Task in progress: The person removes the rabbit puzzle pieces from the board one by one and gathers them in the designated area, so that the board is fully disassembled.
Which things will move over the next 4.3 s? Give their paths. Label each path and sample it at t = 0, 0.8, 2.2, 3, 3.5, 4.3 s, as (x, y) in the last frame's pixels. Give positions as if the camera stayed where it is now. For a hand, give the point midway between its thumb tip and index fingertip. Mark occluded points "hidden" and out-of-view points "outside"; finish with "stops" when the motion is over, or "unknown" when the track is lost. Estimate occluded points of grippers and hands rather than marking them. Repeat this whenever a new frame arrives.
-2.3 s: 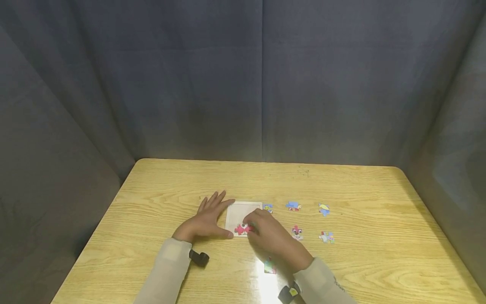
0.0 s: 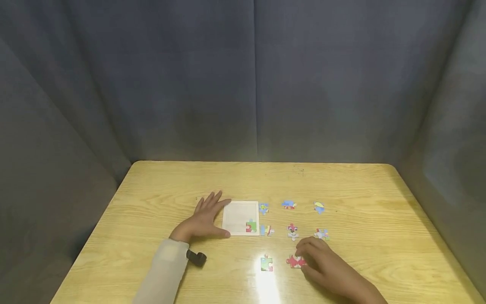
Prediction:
right hand: (296, 254) (296, 255) (297, 257) (285, 244) (255, 222) (252, 221)

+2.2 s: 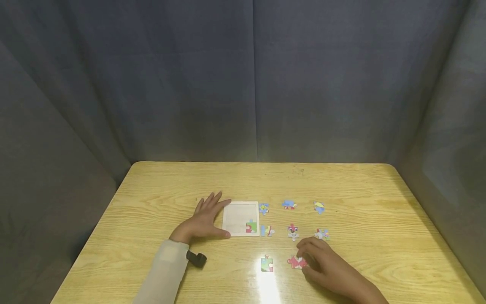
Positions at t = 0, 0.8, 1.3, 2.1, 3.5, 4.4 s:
right hand: (297, 257) (285, 244) (255, 222) stops

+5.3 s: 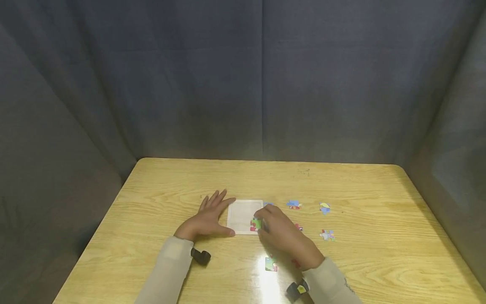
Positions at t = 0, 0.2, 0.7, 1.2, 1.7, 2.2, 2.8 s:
green and red corner puzzle piece: (256, 225) (257, 224) (283, 240) (320, 254) (327, 263) (330, 264) (333, 264)
right hand: (257, 220) (259, 219) (283, 235) (317, 248) (323, 256) stops

